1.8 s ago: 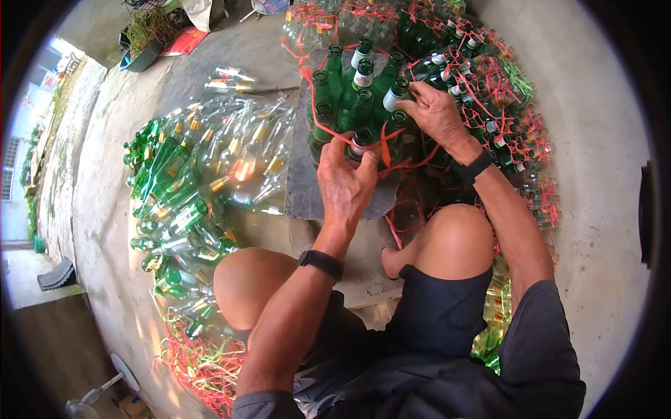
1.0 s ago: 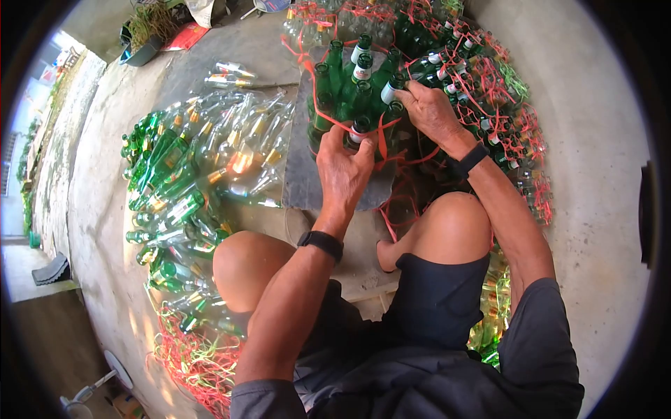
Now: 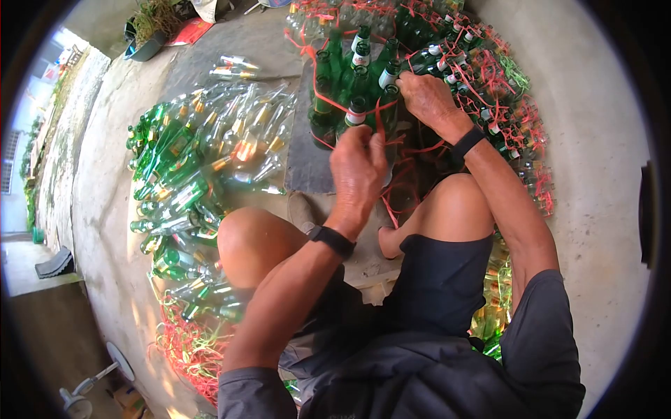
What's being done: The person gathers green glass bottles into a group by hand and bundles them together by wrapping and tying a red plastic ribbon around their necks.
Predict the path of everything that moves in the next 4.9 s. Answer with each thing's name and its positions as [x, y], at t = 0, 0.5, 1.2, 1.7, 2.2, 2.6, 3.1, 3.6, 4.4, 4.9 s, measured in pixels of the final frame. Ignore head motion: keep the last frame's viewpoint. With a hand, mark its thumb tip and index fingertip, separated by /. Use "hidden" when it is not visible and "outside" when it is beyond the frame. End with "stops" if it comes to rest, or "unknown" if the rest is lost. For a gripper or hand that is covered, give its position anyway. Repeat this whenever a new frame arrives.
left hand: [381, 146]/[367, 133] [397, 110]/[372, 92] [392, 105]/[381, 96] [392, 106]/[382, 95] [395, 106]/[383, 97] [400, 111]/[382, 94] [403, 113]/[390, 105] [392, 106]/[385, 101] [395, 109]/[386, 100] [393, 107]/[380, 96]
right hand: [399, 84]/[409, 88] [401, 85]/[409, 89] [405, 94]/[408, 95] [411, 107]/[417, 108] [406, 113]/[412, 114] [407, 122]/[409, 121] [392, 111]/[392, 104] [381, 91]/[384, 88] [382, 87]/[392, 81] [393, 81]/[397, 80]

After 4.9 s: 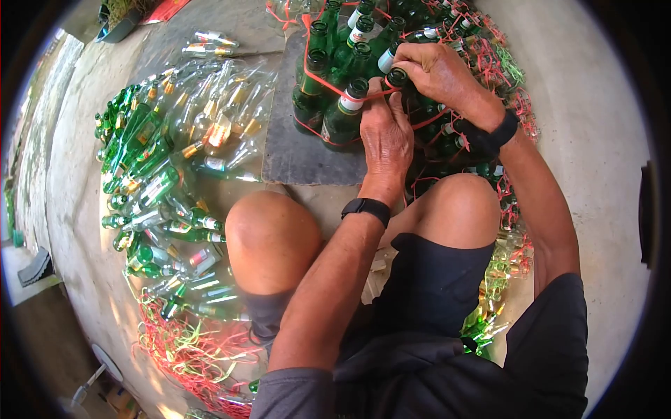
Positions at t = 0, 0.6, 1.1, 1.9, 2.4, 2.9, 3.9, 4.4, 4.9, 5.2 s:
red plastic ribbon: [376, 95] [376, 95] [377, 93] [384, 94] [386, 94] [378, 97] [353, 97] [358, 99] [366, 99] [368, 98]
left hand: [395, 92]/[380, 79] [396, 93]/[383, 78] [395, 96]/[384, 81] [393, 111]/[382, 102] [400, 108]/[408, 114] [377, 107]/[376, 121] [364, 104]/[367, 109] [365, 105]/[366, 116] [366, 102]/[373, 116] [367, 102]/[373, 117]
right hand: [397, 64]/[401, 62] [413, 77]/[409, 75] [415, 88]/[413, 86] [418, 126]/[424, 128] [419, 143]/[421, 144] [404, 73]/[390, 70] [373, 96]/[376, 84] [381, 90]/[373, 83] [378, 80]/[371, 78] [386, 89]/[386, 83]

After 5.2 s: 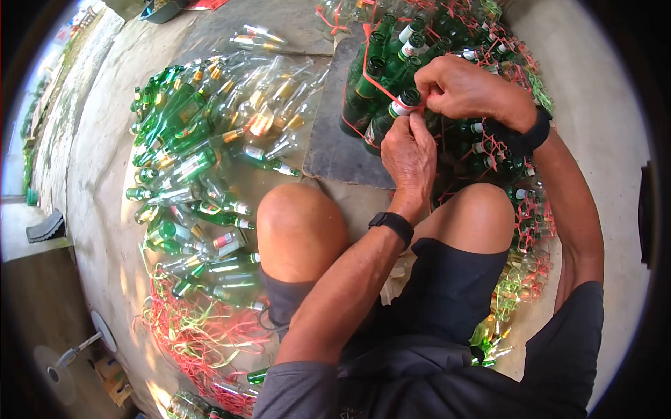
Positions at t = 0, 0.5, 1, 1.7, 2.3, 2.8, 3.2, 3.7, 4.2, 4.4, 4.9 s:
left hand: [415, 111]/[418, 126] [414, 109]/[418, 124] [421, 110]/[426, 127] [425, 107]/[432, 124] [425, 107]/[432, 122] [424, 110]/[430, 125] [427, 127]/[432, 146] [417, 132]/[423, 145] [421, 130]/[424, 147] [415, 130]/[421, 152] [420, 110]/[434, 122]
right hand: [433, 101]/[434, 96] [431, 80]/[435, 90] [449, 62]/[442, 69] [433, 75]/[421, 70] [419, 69]/[410, 61] [411, 70]/[406, 60] [408, 72]/[405, 61] [409, 65]/[406, 50] [413, 122]/[429, 138] [417, 120]/[432, 130] [441, 139]/[444, 140]

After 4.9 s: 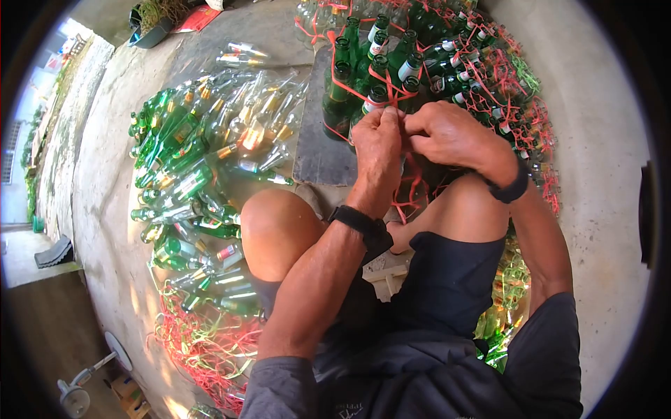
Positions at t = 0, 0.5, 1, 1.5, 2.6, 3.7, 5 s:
red plastic ribbon: [392, 101] [390, 99] [389, 97] [391, 91] [387, 86] [387, 89] hidden
left hand: [390, 106]/[406, 115] [389, 108]/[399, 117] [385, 113]/[388, 122] [393, 100]/[383, 109] [359, 82]/[352, 85] [358, 96]/[359, 94] unknown
right hand: [414, 131]/[418, 131] [400, 99]/[399, 87] [396, 94]/[396, 86] [396, 93]/[397, 85] [395, 91]/[395, 88] [392, 91]/[396, 87] [414, 136]/[402, 123]

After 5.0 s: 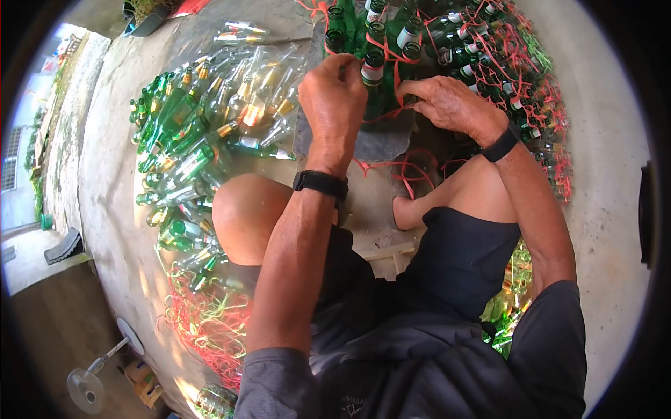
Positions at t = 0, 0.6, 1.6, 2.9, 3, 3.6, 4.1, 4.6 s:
red plastic ribbon: hidden [386, 54] [361, 63] [367, 59] [368, 57] [373, 56] stops
right hand: [418, 106]/[405, 93] [422, 91]/[427, 94] [374, 44]/[355, 51] [391, 41]/[388, 36] [395, 39]/[395, 32] [398, 23]/[415, 18] [384, 15]/[402, 18] [390, 23]/[388, 30]

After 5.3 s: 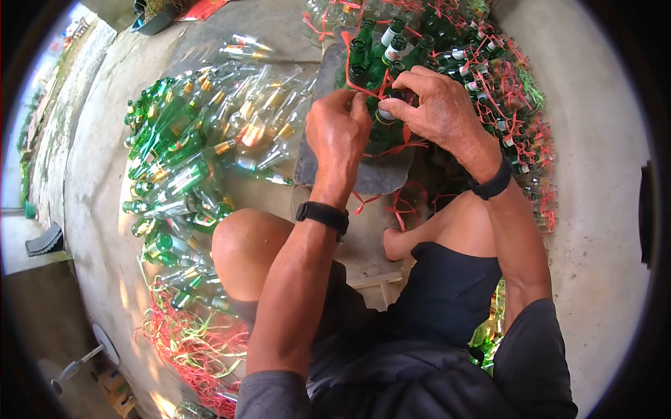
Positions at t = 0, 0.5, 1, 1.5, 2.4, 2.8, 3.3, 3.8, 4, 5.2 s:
red plastic ribbon: [380, 96] [375, 92] [364, 88] [370, 85] [363, 82] [360, 83] [371, 83] [373, 83] [374, 83] [386, 98]
left hand: [361, 95]/[358, 97] [359, 92]/[350, 94] [349, 92]/[345, 95] [356, 83]/[352, 86] [353, 56]/[344, 58] [348, 60]/[346, 58] [344, 67]/[343, 71] [345, 72]/[344, 70] [346, 72]/[347, 70] [387, 103]/[385, 99]
right hand: [390, 104]/[406, 93] [382, 99]/[395, 85] [377, 86]/[388, 61] [380, 88]/[393, 62] [386, 82]/[395, 63] [385, 81]/[395, 64] [406, 98]/[416, 59] [425, 104]/[441, 93] [422, 108]/[441, 100] [426, 68]/[426, 54]

